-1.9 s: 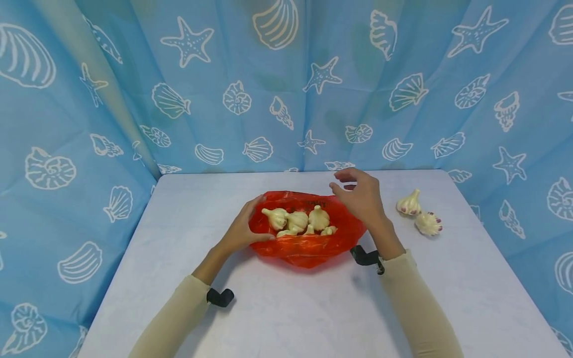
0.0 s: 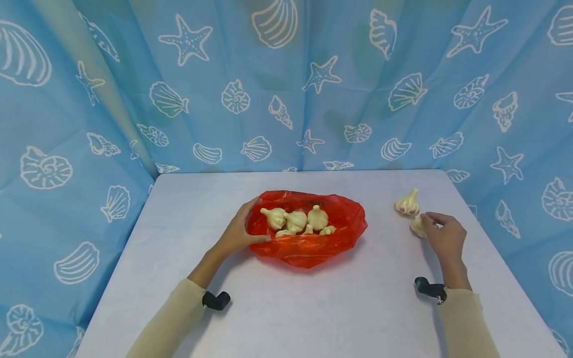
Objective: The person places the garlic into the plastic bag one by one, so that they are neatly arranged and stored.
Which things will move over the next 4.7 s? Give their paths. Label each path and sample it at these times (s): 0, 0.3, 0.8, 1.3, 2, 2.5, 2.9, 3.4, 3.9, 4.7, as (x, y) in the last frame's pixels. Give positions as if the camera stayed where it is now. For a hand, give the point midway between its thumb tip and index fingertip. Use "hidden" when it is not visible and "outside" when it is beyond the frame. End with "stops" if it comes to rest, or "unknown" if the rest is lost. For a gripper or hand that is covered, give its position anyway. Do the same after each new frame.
white garlic bulb: (419, 226) (417, 230) (417, 239) (416, 240) (405, 211) (364, 189) (327, 187) (327, 212) (335, 215) (329, 218)
right hand: (425, 214) (420, 220) (422, 225) (420, 224) (410, 196) (372, 172) (334, 174) (329, 196) (338, 202) (332, 208)

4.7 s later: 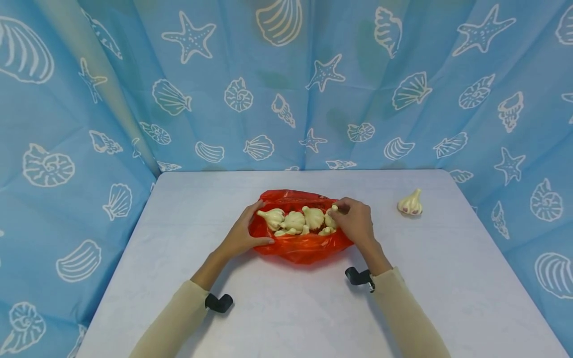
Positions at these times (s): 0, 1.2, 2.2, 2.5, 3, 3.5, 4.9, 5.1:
white garlic bulb: (410, 205) (410, 205) (410, 205) (410, 205) (408, 205) (408, 208) (314, 179) (304, 187)
left hand: (275, 218) (272, 216) (264, 212) (264, 211) (262, 207) (264, 203) (264, 196) (265, 196)
right hand: (335, 208) (353, 198) (428, 189) (421, 193) (418, 196) (416, 196) (323, 170) (312, 176)

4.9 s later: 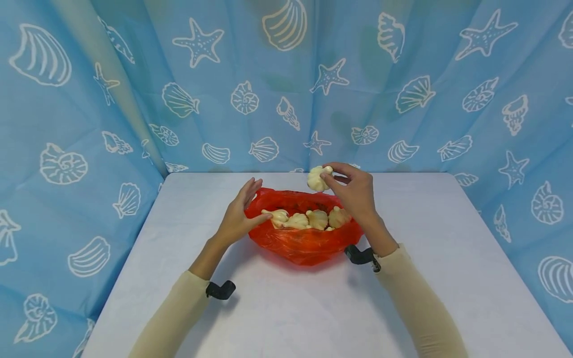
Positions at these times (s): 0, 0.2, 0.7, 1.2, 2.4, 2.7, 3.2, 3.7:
white garlic bulb: (318, 179) (308, 187) (297, 196) (294, 203) (290, 205) stops
right hand: (326, 171) (316, 177) (304, 186) (300, 194) (295, 195) (295, 197) stops

